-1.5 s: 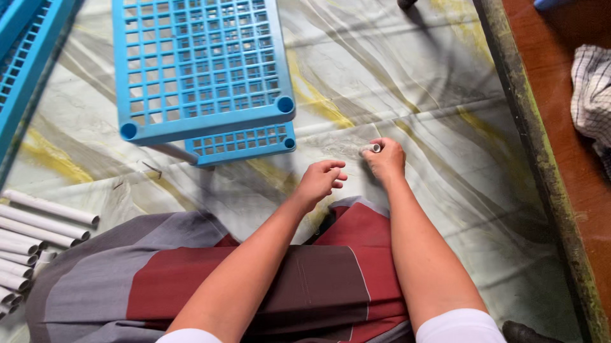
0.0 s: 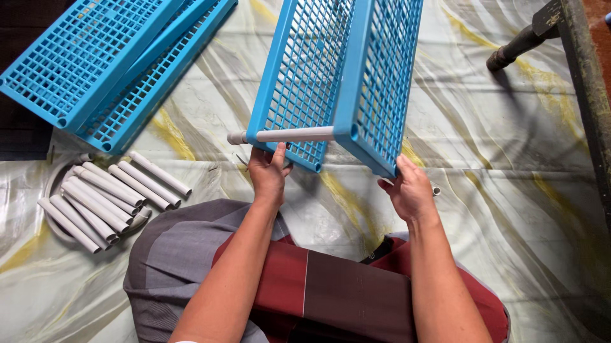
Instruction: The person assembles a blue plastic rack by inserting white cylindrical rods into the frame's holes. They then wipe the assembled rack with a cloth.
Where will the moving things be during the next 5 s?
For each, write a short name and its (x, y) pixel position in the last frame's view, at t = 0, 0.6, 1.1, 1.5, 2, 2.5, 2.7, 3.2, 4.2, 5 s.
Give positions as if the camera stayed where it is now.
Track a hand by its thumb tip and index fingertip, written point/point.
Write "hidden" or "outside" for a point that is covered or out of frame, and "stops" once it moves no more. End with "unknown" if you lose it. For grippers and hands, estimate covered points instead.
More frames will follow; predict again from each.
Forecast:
blue two-tier plastic rack with white rods: (344, 71) (341, 88) (349, 87) (361, 93) (365, 93) (364, 94) (366, 94) (367, 99) (388, 100) (388, 100)
short white plastic foot cap: (435, 191) (435, 191) (435, 191) (435, 191) (435, 191) (435, 191) (435, 191) (435, 191) (435, 191) (424, 178)
short white plastic foot cap: (238, 138) (250, 144) (279, 151) (296, 156) (303, 155) (305, 157) (306, 155) (288, 142) (457, 191) (442, 178)
left hand: (281, 145)/(275, 138) (288, 156)/(282, 153) (313, 168)/(300, 159) (298, 177)/(297, 145) (296, 151)/(287, 155) (298, 166)/(293, 158) (304, 152)/(294, 155) (283, 146)/(280, 141) (421, 201)/(418, 184) (419, 189)/(418, 172)
right hand: (399, 157)/(387, 153) (366, 168)/(358, 169) (376, 188)/(372, 187) (307, 172)/(314, 136) (308, 170)/(311, 132) (306, 171)/(318, 128) (307, 171)/(319, 128) (308, 169)/(322, 126) (448, 189)/(454, 186) (440, 186)/(446, 176)

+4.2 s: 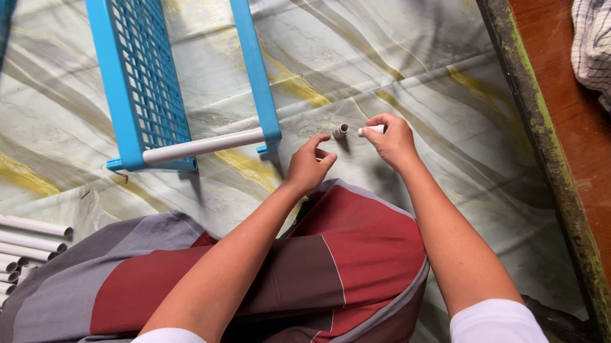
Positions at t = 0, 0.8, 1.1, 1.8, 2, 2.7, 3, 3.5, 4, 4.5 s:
blue two-tier plastic rack with white rods: (177, 76) (177, 76) (177, 76) (134, 61) (148, 50) (91, 52) (51, 67) (147, 56) (135, 85) (146, 118)
short white plastic foot cap: (369, 131) (352, 121) (349, 130) (356, 128) stops
short white plastic foot cap: hidden hidden hidden hidden outside outside outside outside outside (337, 149)
left hand: (334, 156)/(329, 136) (333, 141)/(328, 121) (337, 141)/(331, 124) (220, 182)/(221, 178) (136, 178)/(124, 180) (101, 122)/(70, 134) (73, 164)/(35, 180) outside (138, 132)/(124, 128) (98, 110)/(103, 97)
right hand: (362, 131)/(369, 125) (353, 130)/(357, 116) (348, 139)/(348, 125) (258, 110)/(270, 90) (254, 113)/(271, 104) (223, 139)/(226, 135) (243, 100)/(240, 111) (248, 57)/(250, 43) (201, 131)/(208, 119) (315, 151)/(347, 115)

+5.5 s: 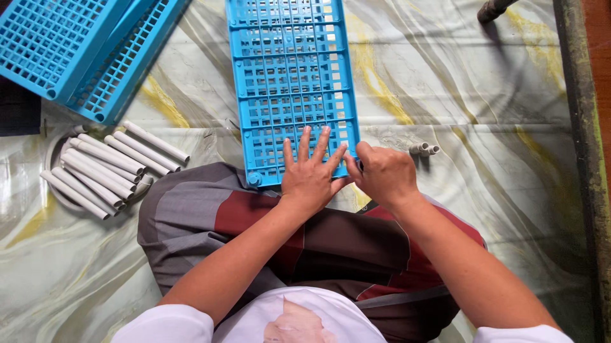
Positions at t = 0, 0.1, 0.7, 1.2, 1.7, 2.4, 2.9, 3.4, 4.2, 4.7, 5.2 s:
blue two-tier plastic rack with white rods: (291, 81) (296, 81) (296, 85) (294, 76) (286, 52) (286, 52) (286, 52) (278, 38) outside outside outside
short white plastic foot cap: (360, 164) (370, 162) (427, 152) (467, 146) (457, 149) (429, 163) (428, 152) stops
left hand: (351, 182)/(346, 144) (352, 183)/(347, 145) (351, 185)/(348, 148) (372, 181)/(366, 135) (418, 180)/(414, 166) (406, 170)/(402, 146) (390, 172)/(395, 156) (233, 90)/(217, 74) outside (371, 18)/outside (360, 55)/(345, 8)
right hand: (346, 157)/(365, 161) (346, 160)/(364, 162) (360, 165)/(378, 160) (476, 136)/(467, 131) (455, 153)/(456, 141) (422, 169)/(435, 161) (446, 156)/(455, 153) (332, 116)/(331, 116) (297, 56)/(301, 56) outside outside

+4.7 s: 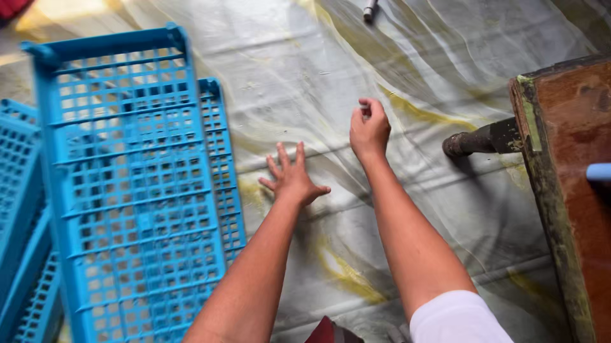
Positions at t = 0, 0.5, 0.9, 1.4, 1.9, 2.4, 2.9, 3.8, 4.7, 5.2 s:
blue two-tier plastic rack with white rods: (138, 210) (138, 210) (138, 210) (138, 210) (138, 210) (138, 210) (138, 210) (138, 210) (241, 251) (257, 265)
short white plastic foot cap: (369, 10) (369, 10) (366, 41) (331, 164) (378, 301) (499, 321) (456, 315) (457, 339) outside outside
left hand: (329, 195)/(299, 143) (326, 227)/(295, 167) (328, 213)/(299, 153) (320, 184)/(313, 155) (373, 329)/(361, 292) outside/(390, 321) (410, 324)/(403, 294) (316, 327)/(301, 302) outside outside
right hand: (357, 107)/(362, 99) (356, 62)/(369, 33) (365, 46)/(375, 41) (340, 172)/(336, 151) (393, 306)/(385, 277) (502, 328)/(513, 312) (455, 311)/(460, 302) (455, 314)/(454, 293) outside outside

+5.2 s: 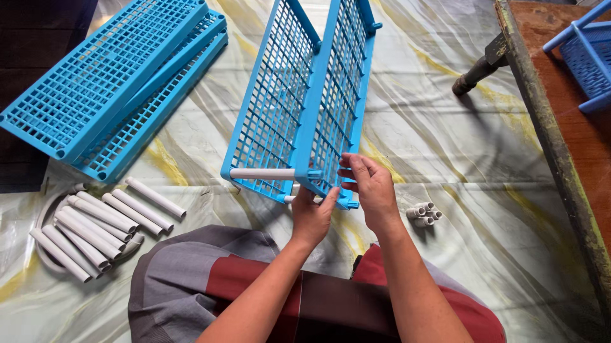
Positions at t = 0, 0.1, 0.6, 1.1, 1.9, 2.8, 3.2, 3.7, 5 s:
blue two-tier plastic rack with white rods: (305, 100) (311, 105) (331, 111) (321, 123) (327, 127) (326, 129) (328, 127) (328, 127) (348, 124)
left hand: (336, 189)/(324, 174) (346, 194)/(334, 182) (351, 216)/(342, 190) (347, 213)/(336, 198) (285, 197)/(276, 155) (282, 198)/(270, 153) (276, 196)/(265, 148) (282, 201)/(273, 155) (302, 198)/(263, 155)
right hand: (356, 157)/(343, 155) (357, 156)/(343, 156) (354, 180)/(355, 168) (362, 181)/(358, 171) (287, 205)/(302, 194) (298, 190)/(310, 193) (300, 201)/(312, 198) (303, 195)/(307, 191) (293, 212)/(304, 208)

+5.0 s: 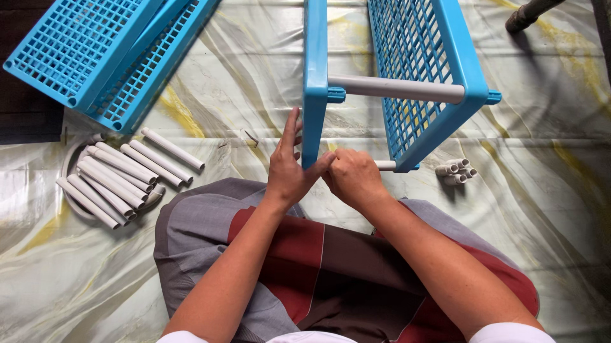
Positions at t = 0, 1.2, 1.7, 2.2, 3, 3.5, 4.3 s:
blue two-tier plastic rack with white rods: (382, 71) (380, 100) (376, 97) (369, 81) (355, 68) (359, 69) (351, 66)
left hand: (332, 154)/(290, 106) (293, 123)/(310, 139) (289, 129)/(312, 137) (278, 127)/(298, 139) (294, 89)/(300, 91) (300, 118)/(307, 75) (334, 130)/(321, 101)
right hand: (320, 170)/(331, 166) (320, 184)/(328, 183) (322, 181)/(324, 181) (334, 177)/(343, 183) (326, 186)/(323, 180) (405, 119)/(410, 120) (374, 101)/(371, 112)

